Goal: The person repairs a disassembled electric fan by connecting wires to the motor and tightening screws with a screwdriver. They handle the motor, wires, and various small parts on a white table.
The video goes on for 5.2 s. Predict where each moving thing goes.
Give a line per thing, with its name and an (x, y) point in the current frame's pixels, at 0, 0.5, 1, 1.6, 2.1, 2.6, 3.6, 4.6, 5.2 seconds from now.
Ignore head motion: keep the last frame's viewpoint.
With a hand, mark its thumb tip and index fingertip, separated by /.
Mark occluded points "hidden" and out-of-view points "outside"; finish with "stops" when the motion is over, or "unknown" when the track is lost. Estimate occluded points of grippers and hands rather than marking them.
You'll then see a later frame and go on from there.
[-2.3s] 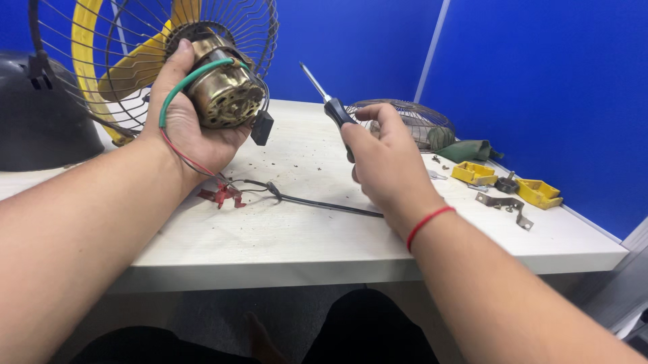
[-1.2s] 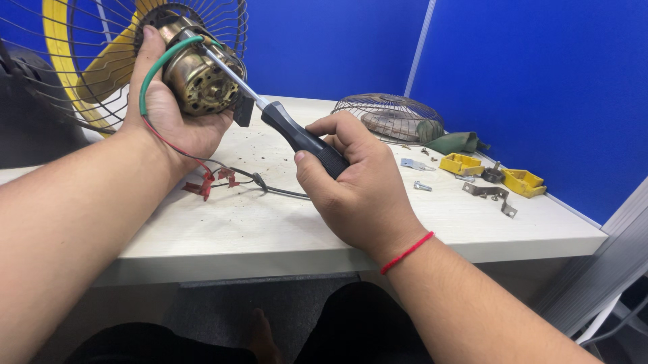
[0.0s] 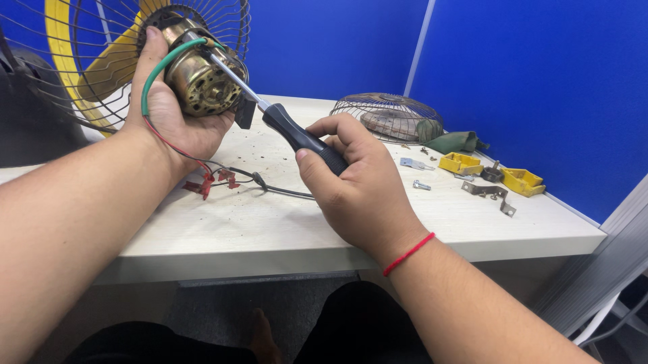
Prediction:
fan motor assembly with yellow blades and wire guard: (186, 51) (187, 49) (187, 47) (186, 38) (186, 39) (185, 38) (186, 38) (187, 43) (189, 42)
black-handled screwdriver: (285, 124) (285, 122) (291, 132) (296, 142) (302, 148) (302, 148) (305, 146) (293, 124) (292, 127)
left hand: (146, 26)/(194, 39) (150, 26)/(194, 41) (167, 34)/(197, 48) (184, 35)/(192, 40) (191, 41)/(192, 40) (197, 44)/(197, 44) (195, 43)/(189, 46) (174, 46)/(195, 39) (156, 26)/(199, 38)
right hand: (302, 157)/(303, 142) (300, 166)/(317, 127) (301, 178)/(311, 135) (321, 169)/(308, 169) (311, 187)/(324, 174) (318, 184)/(320, 164) (328, 189)/(323, 159) (303, 157)/(306, 139) (307, 162)/(308, 143)

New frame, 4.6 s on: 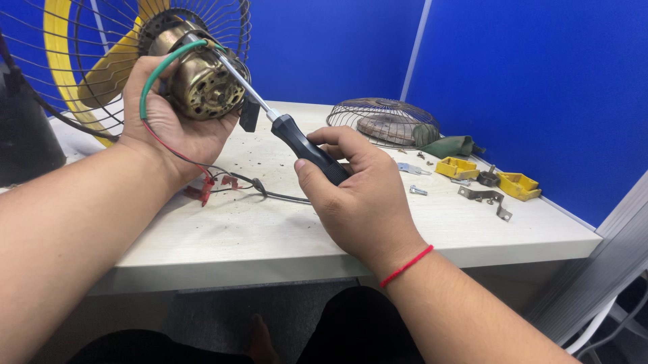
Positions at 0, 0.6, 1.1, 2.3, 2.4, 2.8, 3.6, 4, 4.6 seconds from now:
fan motor assembly with yellow blades and wire guard: (185, 51) (188, 50) (188, 50) (200, 54) (200, 54) (201, 55) (202, 54) (204, 60) (205, 62)
left hand: (172, 54)/(194, 47) (155, 35)/(198, 45) (137, 36)/(205, 48) (174, 37)/(219, 59) (173, 36)/(218, 59) (176, 38)/(217, 60) (180, 38)/(218, 64) (188, 44)/(224, 66) (191, 47)/(225, 66)
right hand: (300, 164)/(303, 146) (303, 169)/(304, 150) (299, 177)/(294, 143) (341, 138)/(316, 144) (327, 147)/(317, 139) (324, 153)/(324, 140) (309, 164)/(307, 151) (332, 152)/(324, 136) (325, 170)/(334, 140)

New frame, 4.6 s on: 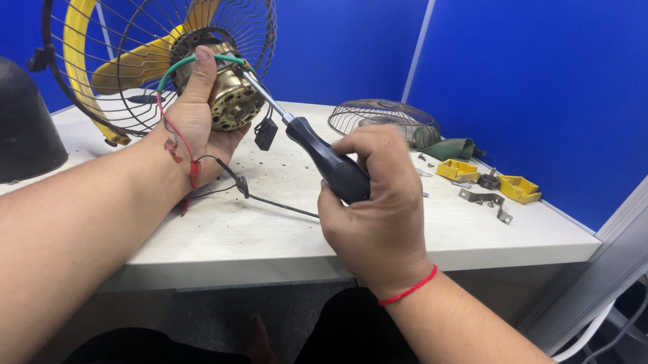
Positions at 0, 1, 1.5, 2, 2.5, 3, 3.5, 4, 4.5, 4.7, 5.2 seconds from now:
left hand: (198, 50)/(230, 69) (187, 46)/(222, 67) (187, 49)/(221, 71) (183, 46)/(218, 67) (185, 46)/(219, 69) (195, 49)/(225, 71) (191, 49)/(221, 69) (191, 50)/(221, 70) (195, 50)/(226, 72) (190, 49)/(223, 71) (184, 48)/(216, 67)
right hand: (328, 173)/(338, 145) (320, 170)/(344, 138) (330, 162)/(339, 147) (315, 178)/(334, 151) (319, 172)/(333, 149) (319, 163)/(326, 154) (341, 156)/(327, 153) (329, 155)/(356, 135) (325, 173)/(360, 134) (352, 141)/(334, 150) (316, 182)/(337, 140)

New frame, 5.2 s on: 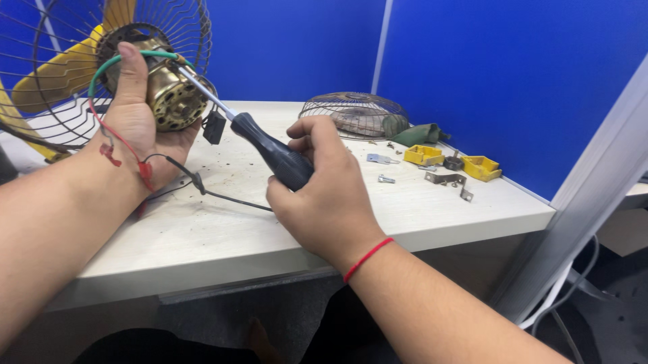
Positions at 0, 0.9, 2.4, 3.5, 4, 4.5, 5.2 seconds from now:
fan motor assembly with yellow blades and wire guard: (145, 61) (147, 63) (152, 65) (152, 67) (156, 72) (162, 73) (160, 68)
black-handled screwdriver: (251, 131) (252, 133) (256, 136) (254, 154) stops
left hand: (122, 48)/(164, 66) (121, 50)/(167, 67) (126, 52)/(165, 69) (145, 59)/(181, 70) (165, 66)/(195, 84) (171, 68)/(194, 85) (176, 68)/(196, 75)
right hand: (273, 176)/(291, 132) (269, 181)/(292, 153) (283, 179)/(289, 139) (191, 43)/(195, 46) (185, 62)/(197, 67) (210, 63)/(196, 70) (210, 69)/(199, 70)

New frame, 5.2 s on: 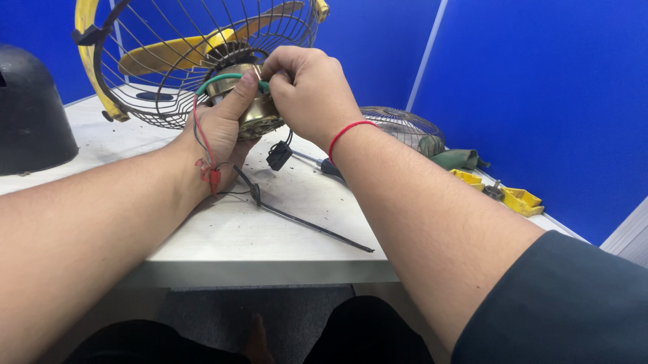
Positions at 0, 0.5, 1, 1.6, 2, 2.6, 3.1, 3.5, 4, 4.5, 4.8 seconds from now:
left hand: (251, 75)/(262, 81) (249, 70)/(261, 84) (241, 66)/(264, 83) (231, 60)/(255, 71) (242, 69)/(262, 83) (250, 72)/(262, 86) (224, 60)/(242, 78) (225, 59)/(247, 76) (242, 73)/(268, 86) stops
right hand: (278, 78)/(267, 78) (280, 75)/(267, 73) (282, 73)/(265, 65) (244, 58)/(249, 63) (251, 67)/(274, 61) (276, 63)/(269, 69) (382, 161)/(376, 144) (385, 176)/(372, 158) (274, 108)/(266, 77) (275, 115)/(270, 92) (277, 116)/(274, 93)

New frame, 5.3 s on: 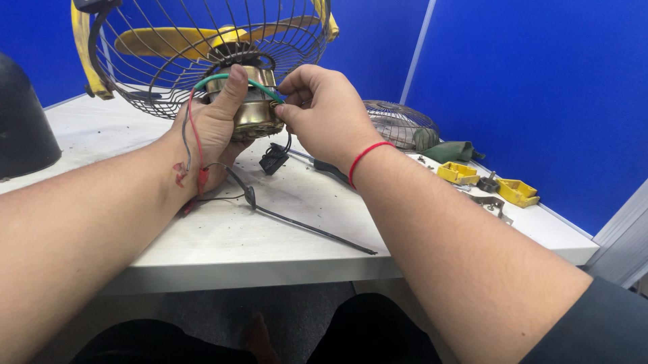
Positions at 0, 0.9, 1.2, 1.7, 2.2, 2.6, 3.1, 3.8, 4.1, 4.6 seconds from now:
fan motor assembly with yellow blades and wire guard: (241, 73) (247, 69) (240, 65) (237, 69) (232, 71) (235, 74) (227, 74) (235, 68) (237, 65) (240, 67)
left hand: (235, 72)/(254, 82) (264, 107)/(252, 83) (260, 93)/(246, 80) (244, 68)/(242, 80) (236, 65)/(244, 76) (239, 68)/(253, 81) (227, 65)/(245, 78) (236, 68)/(248, 77) stops
right hand: (277, 109)/(277, 97) (285, 112)/(289, 103) (287, 106)/(282, 93) (287, 120)/(280, 114) (286, 117)/(280, 113) (277, 126)/(275, 119) (283, 119)/(282, 104) (276, 121)/(282, 126) (277, 124)/(295, 106) (298, 108)/(302, 119)

